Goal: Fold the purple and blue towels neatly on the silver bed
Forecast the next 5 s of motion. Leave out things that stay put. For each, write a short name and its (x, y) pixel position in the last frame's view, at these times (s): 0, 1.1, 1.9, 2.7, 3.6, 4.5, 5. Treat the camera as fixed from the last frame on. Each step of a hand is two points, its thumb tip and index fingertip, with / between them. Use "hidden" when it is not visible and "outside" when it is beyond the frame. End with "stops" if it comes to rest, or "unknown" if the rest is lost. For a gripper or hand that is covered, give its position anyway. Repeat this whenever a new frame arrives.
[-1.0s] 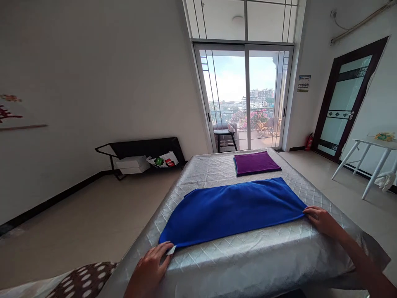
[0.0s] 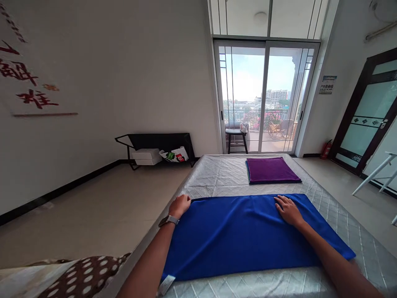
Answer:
left hand: (190, 199)/(191, 202) (207, 204)/(203, 196) (206, 204)/(201, 195) unknown
right hand: (276, 203)/(273, 197) (237, 206)/(237, 198) (301, 199)/(300, 192) (257, 205)/(257, 196) (239, 204)/(240, 195) (302, 197)/(304, 190) (237, 214)/(240, 202)

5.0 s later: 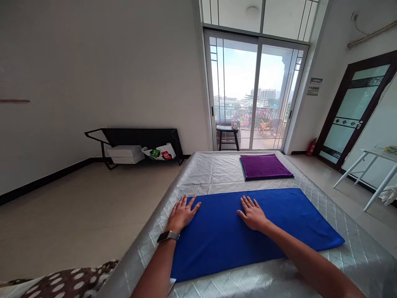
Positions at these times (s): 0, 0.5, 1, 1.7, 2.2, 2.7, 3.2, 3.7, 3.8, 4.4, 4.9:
right hand: (235, 210)/(237, 198) (307, 207)/(309, 198) (244, 224)/(245, 208) (320, 221)/(324, 211) (244, 204)/(245, 194) (288, 193)/(290, 187) (291, 192)/(291, 184) (241, 200)/(242, 191) (250, 199)/(251, 190) (292, 190)/(294, 184) (225, 202)/(230, 191)

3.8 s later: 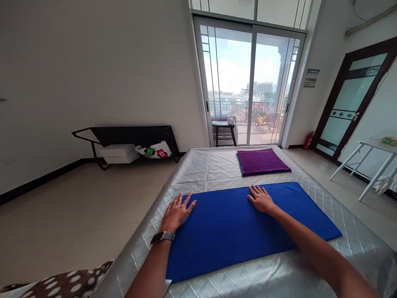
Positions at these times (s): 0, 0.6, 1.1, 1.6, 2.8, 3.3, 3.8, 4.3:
right hand: (248, 195)/(249, 186) (290, 184)/(292, 178) (222, 199)/(227, 188) (286, 186)/(289, 180) (285, 191)/(287, 186) (229, 210)/(233, 195) (268, 215)/(271, 202) (307, 211)/(311, 201)

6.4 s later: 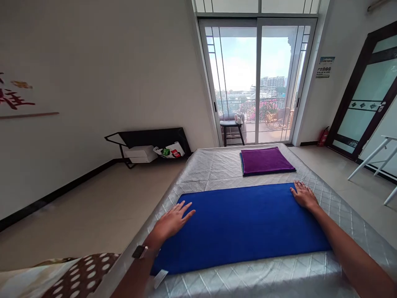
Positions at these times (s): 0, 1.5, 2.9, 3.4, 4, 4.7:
blue towel: (243, 223) (243, 223) (243, 223) (243, 223) (243, 223) (248, 211)
left hand: (192, 213)/(192, 203) (191, 201)/(191, 192) unknown
right hand: (291, 187)/(293, 180) (286, 191)/(288, 186) (273, 222)/(274, 206) (258, 237)/(260, 217) (341, 232)/(340, 233) (335, 236)/(325, 227)

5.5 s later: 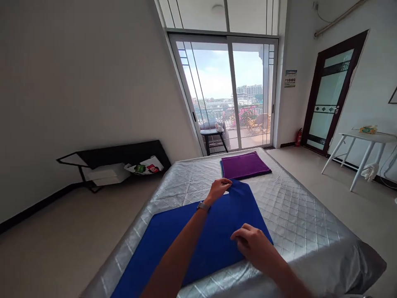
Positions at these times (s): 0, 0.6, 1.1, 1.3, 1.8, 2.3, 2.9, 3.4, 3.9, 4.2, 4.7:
blue towel: (208, 234) (193, 238) (193, 243) (194, 242) (188, 238) (172, 225) (224, 239) (225, 237) (263, 247) (271, 233) (230, 223)
left hand: (233, 184)/(233, 184) (146, 213)/(147, 213) outside outside (120, 295)/(124, 291) (77, 236)/(90, 220) (133, 210)/(140, 189) (142, 212)/(145, 205) (182, 235)/(188, 223) (214, 231)/(220, 227) (177, 274)/(186, 273)
right hand: (238, 239)/(228, 242) outside (158, 214)/(158, 214) (159, 214)/(158, 214) (153, 204)/(146, 203) (217, 168)/(219, 166) (278, 165)/(273, 163) (278, 175)/(275, 167) (309, 153)/(307, 151) (253, 161)/(251, 158) (192, 215)/(188, 204)

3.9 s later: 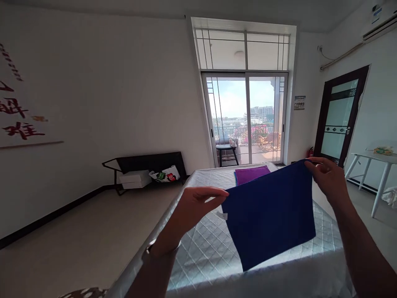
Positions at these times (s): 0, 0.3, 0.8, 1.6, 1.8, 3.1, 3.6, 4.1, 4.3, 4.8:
blue towel: (271, 214) (277, 224) (241, 223) (240, 227) stops
left hand: (227, 196)/(226, 196) (235, 214)/(239, 214) (199, 258)/(205, 260) (206, 253)/(205, 249) (207, 249)/(206, 255) (233, 250)/(230, 235) (250, 229)/(249, 220) (242, 253)/(242, 236) (223, 265)/(223, 249) (213, 260)/(213, 267)
right hand: (304, 160)/(304, 160) (264, 169)/(262, 167) (210, 213)/(208, 204) (281, 248)/(271, 241) (284, 245)/(273, 241) (265, 226)/(262, 224) (259, 231)/(261, 218) (259, 231)/(261, 218) (259, 230)/(261, 218) (254, 203)/(255, 197)

